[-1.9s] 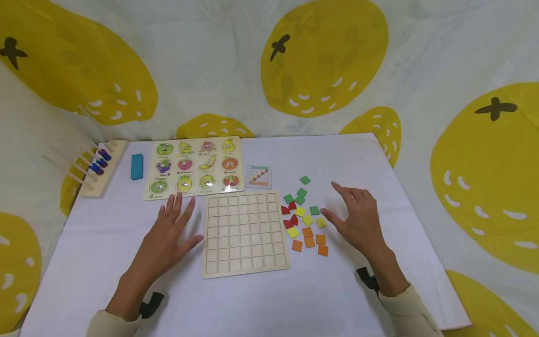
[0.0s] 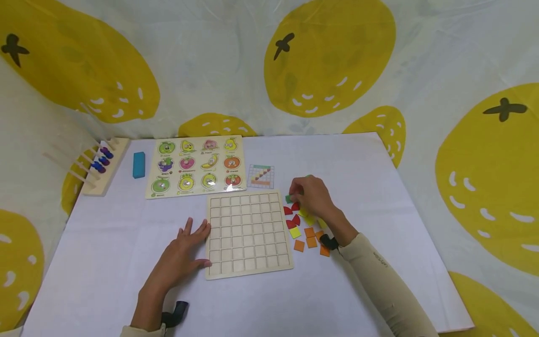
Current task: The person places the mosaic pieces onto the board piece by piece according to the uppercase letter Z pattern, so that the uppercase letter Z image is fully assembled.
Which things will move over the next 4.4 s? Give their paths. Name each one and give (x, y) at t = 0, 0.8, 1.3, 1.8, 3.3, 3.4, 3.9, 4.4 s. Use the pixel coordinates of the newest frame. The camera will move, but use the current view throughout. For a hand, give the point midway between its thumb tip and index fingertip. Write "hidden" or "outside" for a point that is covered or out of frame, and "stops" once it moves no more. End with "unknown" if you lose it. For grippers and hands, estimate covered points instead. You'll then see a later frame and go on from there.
green square tile: (290, 198) (264, 198) stops
green square tile: (303, 194) (303, 194) (303, 194) (303, 194) (294, 193) (290, 193) (266, 195) (254, 199)
right hand: (295, 197) (271, 196) (273, 197) (296, 191) (300, 191) (296, 191) (273, 193) (261, 197)

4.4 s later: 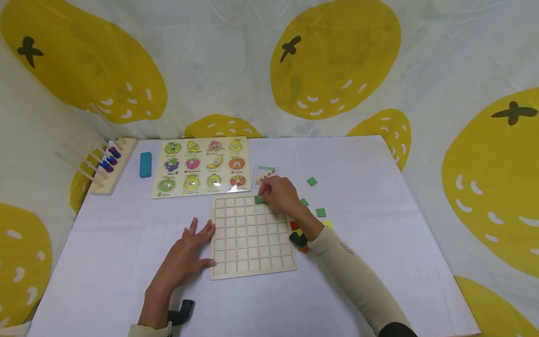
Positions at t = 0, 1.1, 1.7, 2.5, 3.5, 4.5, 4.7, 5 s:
green square tile: (304, 202) (304, 202) (303, 202) (282, 196) (249, 201) stops
right hand: (266, 198) (300, 196) (309, 202) (290, 194) (256, 200) (302, 181) (312, 180) (316, 181)

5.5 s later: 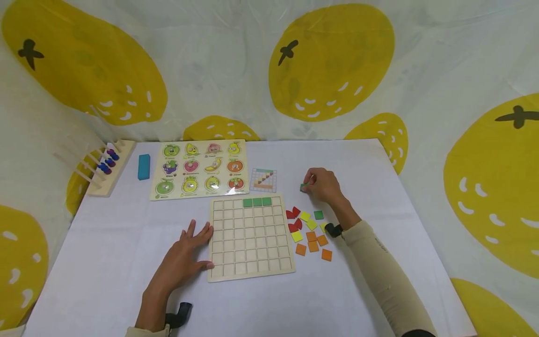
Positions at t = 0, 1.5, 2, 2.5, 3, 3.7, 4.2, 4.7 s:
green square tile: (303, 187) (238, 204) stops
green square tile: (318, 215) (318, 215) (318, 215) (318, 215) (318, 215) (318, 215) (301, 205) (266, 201)
right hand: (310, 186) (243, 202) (248, 201) (277, 200) (312, 204) (323, 216) (308, 203) (271, 200)

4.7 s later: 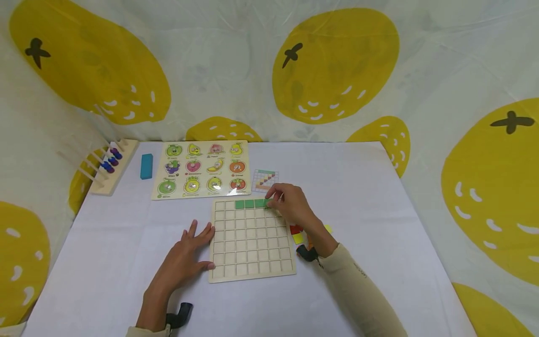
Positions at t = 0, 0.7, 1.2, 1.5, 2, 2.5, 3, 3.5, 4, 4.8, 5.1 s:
green square tile: (268, 202) (232, 204) stops
red quarter-circle tile: (295, 211) (295, 211) (295, 211) (295, 211) (295, 211) (295, 211) (291, 210) (278, 211) (269, 211) stops
right hand: (272, 202) (237, 203) (235, 204) (244, 203) (283, 204) (299, 210) (297, 209) (283, 210) (270, 210) (293, 207) (305, 213)

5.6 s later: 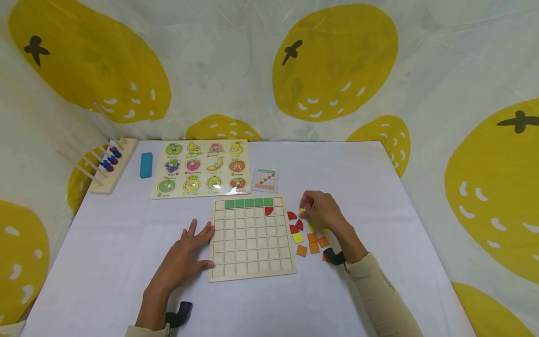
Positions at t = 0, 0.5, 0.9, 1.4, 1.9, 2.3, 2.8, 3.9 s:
yellow square tile: (302, 213) (281, 211) (262, 211) stops
red quarter-circle tile: (292, 215) (292, 215) (292, 215) (292, 215) (292, 215) (292, 215) (293, 215) (261, 222)
right hand: (307, 212) (288, 208) (269, 210) (266, 211) (280, 207) (296, 211) (296, 215) (267, 221)

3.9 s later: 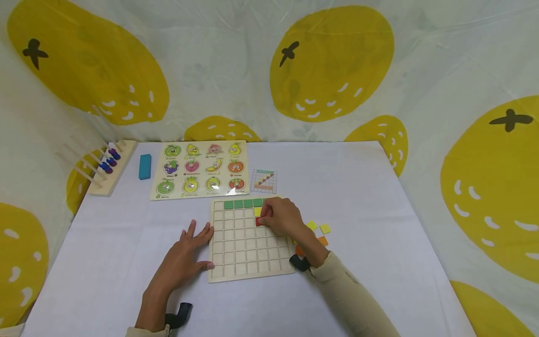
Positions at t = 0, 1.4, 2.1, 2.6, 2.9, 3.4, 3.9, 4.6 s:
yellow square tile: (312, 226) (312, 226) (305, 219) (276, 220) (256, 220) (248, 222) stops
right hand: (266, 221) (318, 227) (313, 219) (283, 218) (264, 220) (257, 222) (273, 216) (303, 225)

